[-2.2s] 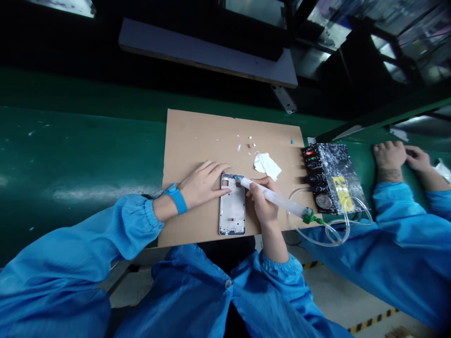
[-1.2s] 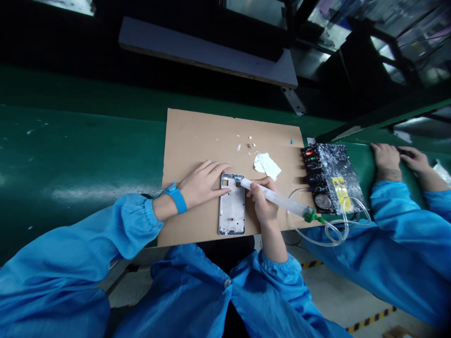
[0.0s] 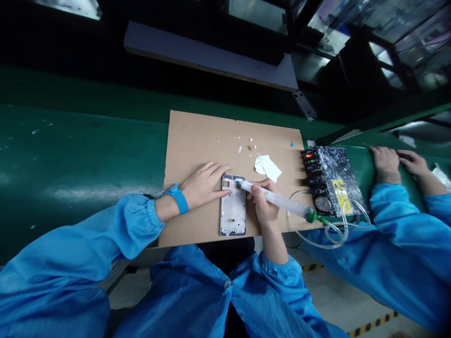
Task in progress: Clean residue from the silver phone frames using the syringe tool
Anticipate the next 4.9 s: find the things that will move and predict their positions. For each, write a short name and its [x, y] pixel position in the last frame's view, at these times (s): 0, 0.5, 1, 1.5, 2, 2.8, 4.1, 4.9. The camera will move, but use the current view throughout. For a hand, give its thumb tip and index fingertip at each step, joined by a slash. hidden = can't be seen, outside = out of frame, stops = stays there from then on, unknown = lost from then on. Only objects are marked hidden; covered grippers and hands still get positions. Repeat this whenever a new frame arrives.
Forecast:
white syringe with green cap: [276, 199] [271, 200] [276, 201] [275, 201] [274, 200] [274, 200] [279, 200] [284, 205]
left hand: [231, 190]/[232, 170] [229, 188]/[229, 170] [230, 189]/[232, 171] [229, 190]/[232, 171] [230, 190]/[232, 170] [231, 190]/[233, 170] [227, 186]/[228, 167] [152, 88]/[145, 82]
right hand: [252, 183]/[255, 191] [249, 184]/[248, 191] [251, 183]/[250, 192] [250, 183]/[250, 192] [250, 182]/[249, 191] [249, 182]/[249, 189] [258, 181]/[256, 187] [273, 183]/[262, 186]

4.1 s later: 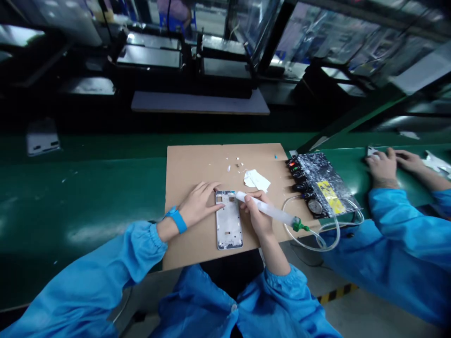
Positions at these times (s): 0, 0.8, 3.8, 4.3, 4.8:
silver phone frame: [42, 137] [42, 137] [231, 222] stops
left hand: [223, 203]/[221, 185] [152, 132]/[146, 129] [226, 208]/[226, 187] stops
right hand: [245, 193]/[247, 200] [257, 193]/[251, 198] unknown

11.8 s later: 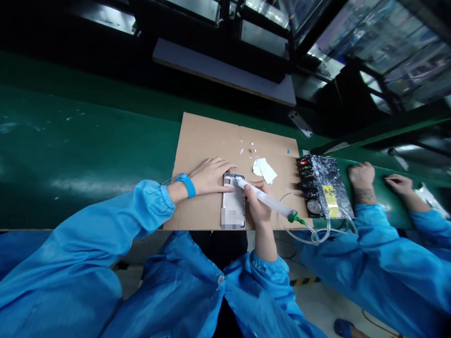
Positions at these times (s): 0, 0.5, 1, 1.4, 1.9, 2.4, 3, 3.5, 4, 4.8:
white syringe with green cap: [266, 199] [270, 199] [269, 199] [270, 199] [277, 202] [278, 203] [287, 207] [287, 208] [289, 208] [284, 205]
silver phone frame: [233, 202] [233, 202] [233, 202] [233, 202] [199, 131] [221, 89] stops
silver phone frame: hidden hidden hidden hidden hidden hidden [17, 43] [17, 43] [55, 50] [237, 180]
left hand: [235, 190]/[238, 169] [235, 189]/[239, 169] [234, 189]/[238, 169] [235, 189]/[239, 170] [182, 116]/[170, 98] [179, 119]/[175, 112] [189, 131]/[181, 118] [173, 118]/[165, 105] [123, 79]/[84, 67] [202, 173]/[212, 153]
right hand: [248, 183]/[251, 188] [248, 183]/[251, 187] [247, 183]/[250, 186] [248, 183]/[251, 187] [258, 182]/[259, 187] [261, 182]/[260, 186] [274, 187]/[276, 185] stops

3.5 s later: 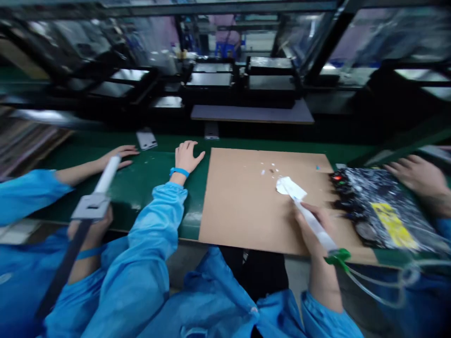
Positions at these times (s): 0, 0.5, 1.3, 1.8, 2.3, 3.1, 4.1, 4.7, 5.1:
white syringe with green cap: [317, 228] [319, 228] [312, 224] [309, 228] [289, 214] stops
silver phone frame: [147, 139] [145, 134] [249, 195] [255, 213] [256, 219] stops
left hand: [201, 153]/[195, 145] [170, 135]/[151, 133] [224, 195]/[231, 177] [248, 204]/[254, 181] [249, 211]/[254, 187] stops
right hand: [293, 209]/[296, 206] [296, 207]/[298, 204] [296, 207]/[296, 203] [292, 213]/[291, 207] [263, 199]/[270, 202] stops

